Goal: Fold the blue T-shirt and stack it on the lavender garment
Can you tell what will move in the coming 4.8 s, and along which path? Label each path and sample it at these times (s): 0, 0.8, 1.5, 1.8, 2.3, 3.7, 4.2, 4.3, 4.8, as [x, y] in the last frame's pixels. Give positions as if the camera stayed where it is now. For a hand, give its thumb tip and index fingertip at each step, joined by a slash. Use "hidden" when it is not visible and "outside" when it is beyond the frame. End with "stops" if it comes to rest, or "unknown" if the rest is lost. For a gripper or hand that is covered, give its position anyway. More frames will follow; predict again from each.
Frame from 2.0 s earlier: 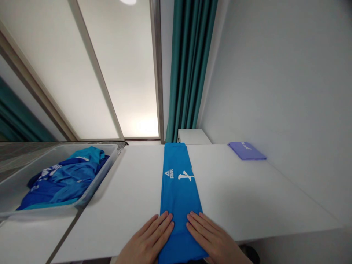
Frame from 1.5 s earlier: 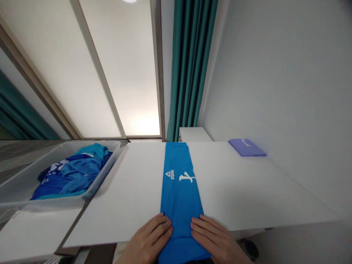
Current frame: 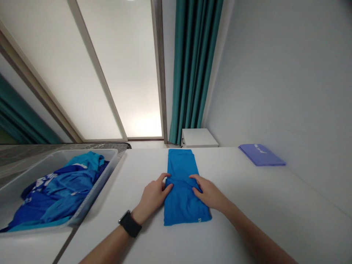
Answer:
blue T-shirt with white print: [184, 186] [184, 186] [184, 191] [184, 197] [184, 197] [184, 198] [184, 199] [183, 198] [183, 196]
left hand: [171, 184]/[170, 178] [171, 188]/[171, 180] [172, 196]/[173, 186] [165, 180]/[167, 176] [167, 161]/[167, 160] [168, 193]/[174, 190] [164, 188]/[172, 190] [163, 188]/[172, 190] [166, 189]/[173, 182]
right hand: [194, 188]/[188, 179] [194, 184]/[191, 183] [194, 189]/[189, 187] [195, 196]/[189, 192] [195, 196]/[189, 192] [187, 193]/[187, 192] [185, 192]/[184, 194] [184, 189]/[184, 191] [184, 186]/[182, 186]

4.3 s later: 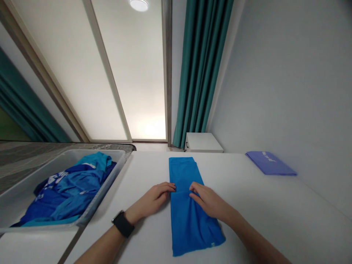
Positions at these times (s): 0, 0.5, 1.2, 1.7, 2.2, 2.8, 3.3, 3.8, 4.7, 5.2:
blue T-shirt with white print: [189, 204] [189, 201] [189, 201] [189, 200] [189, 200] [188, 201] [187, 193] stops
left hand: [170, 191]/[178, 194] [172, 194]/[179, 187] [173, 190]/[175, 190] [167, 183]/[171, 183] [169, 197]/[170, 199] [171, 211]/[169, 215] [174, 212]/[170, 214] [163, 222]/[173, 220] [173, 211]/[174, 214] [171, 210]/[172, 215]
right hand: [190, 194]/[190, 196] [189, 191]/[188, 191] [188, 188]/[187, 191] [189, 187]/[188, 190] [189, 187]/[188, 190] [189, 188]/[186, 189] [180, 214]/[172, 221] [186, 211]/[180, 214] [185, 211]/[179, 215] [180, 225]/[177, 224]

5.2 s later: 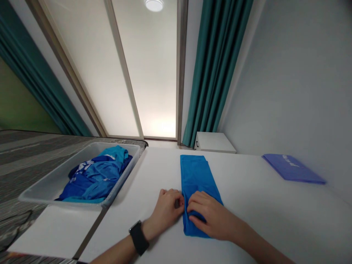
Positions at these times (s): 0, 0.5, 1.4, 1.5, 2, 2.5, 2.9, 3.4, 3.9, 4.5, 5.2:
blue T-shirt with white print: [199, 188] [200, 193] [201, 196] [201, 196] [200, 197] [201, 197] [201, 196] [201, 196] [201, 195] [207, 197] [204, 201]
left hand: [182, 204]/[183, 208] [184, 200]/[182, 207] [181, 200]/[182, 202] [183, 208]/[185, 208] [191, 223]/[196, 220] [189, 222]/[195, 220] [191, 224]/[198, 208] [196, 225]/[202, 203] [195, 224]/[201, 203] [206, 204]/[209, 193] [215, 181]/[213, 183]
right hand: [191, 218]/[188, 217] [192, 229]/[185, 220] [197, 259]/[183, 225] [198, 252]/[185, 223] [207, 185]/[209, 186] [210, 184]/[207, 185] [211, 185]/[207, 186] [211, 184]/[206, 184] [211, 189]/[204, 183] [228, 200]/[226, 207] [227, 214]/[226, 226]

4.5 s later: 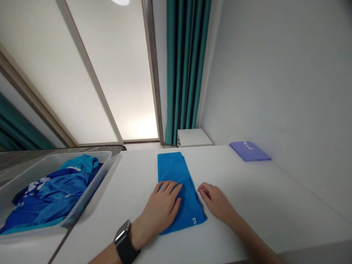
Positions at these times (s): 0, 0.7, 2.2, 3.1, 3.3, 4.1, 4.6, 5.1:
blue T-shirt with white print: [181, 191] [178, 195] [181, 195] [182, 194] [175, 192] [175, 192] [175, 192] [172, 198]
left hand: [180, 197]/[183, 186] [189, 174]/[188, 177] [189, 175]/[187, 176] [187, 176]/[187, 173] [183, 196]/[186, 181] [172, 219]/[174, 197] [156, 181]/[159, 172] [157, 164]/[158, 162]
right hand: [200, 189]/[200, 195] [200, 202]/[200, 213] [201, 204]/[194, 190] [202, 203]/[198, 198] [200, 202]/[190, 190] [176, 215]/[173, 194] [186, 175]/[180, 168] [184, 166]/[180, 161]

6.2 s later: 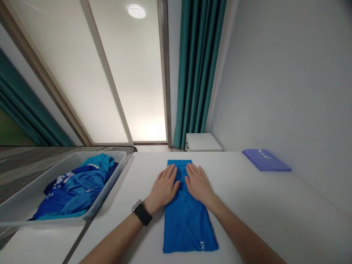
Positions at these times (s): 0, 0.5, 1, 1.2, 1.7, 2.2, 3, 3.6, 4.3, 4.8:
left hand: [178, 181]/[177, 169] [175, 183]/[176, 172] [168, 178]/[170, 169] [167, 177]/[169, 169] [168, 177]/[170, 169] [178, 191]/[181, 188] [174, 188]/[173, 193] [174, 190]/[171, 193] [196, 227]/[192, 199] [188, 225]/[192, 199]
right hand: [187, 177]/[186, 166] [183, 178]/[184, 168] [195, 174]/[193, 166] [196, 173]/[193, 166] [194, 173]/[192, 165] [193, 177]/[190, 177] [194, 189]/[197, 193] [193, 190]/[191, 191] [195, 190]/[191, 191] [192, 211]/[184, 194]

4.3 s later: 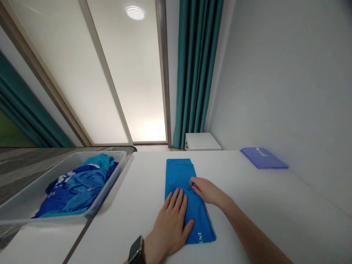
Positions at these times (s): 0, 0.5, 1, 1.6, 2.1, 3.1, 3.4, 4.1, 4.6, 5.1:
blue T-shirt with white print: [186, 198] [183, 199] [183, 199] [183, 199] [183, 199] [184, 196] [182, 200] [182, 204] [180, 189] [181, 189]
left hand: [194, 222]/[191, 196] [187, 220]/[191, 196] [179, 219]/[176, 192] [164, 210]/[173, 192] [156, 207]/[174, 192] [170, 230]/[179, 222] [168, 232]/[179, 223] [164, 244]/[173, 209] [164, 206]/[161, 190] [164, 196]/[164, 183]
right hand: [194, 187]/[190, 188] [191, 208]/[183, 191] [191, 210]/[187, 191] [192, 217]/[186, 199] [183, 236]/[178, 227] [197, 235]/[183, 219] [212, 236]/[194, 222] [198, 220]/[195, 222] [184, 172]/[184, 176] [188, 171]/[188, 173]

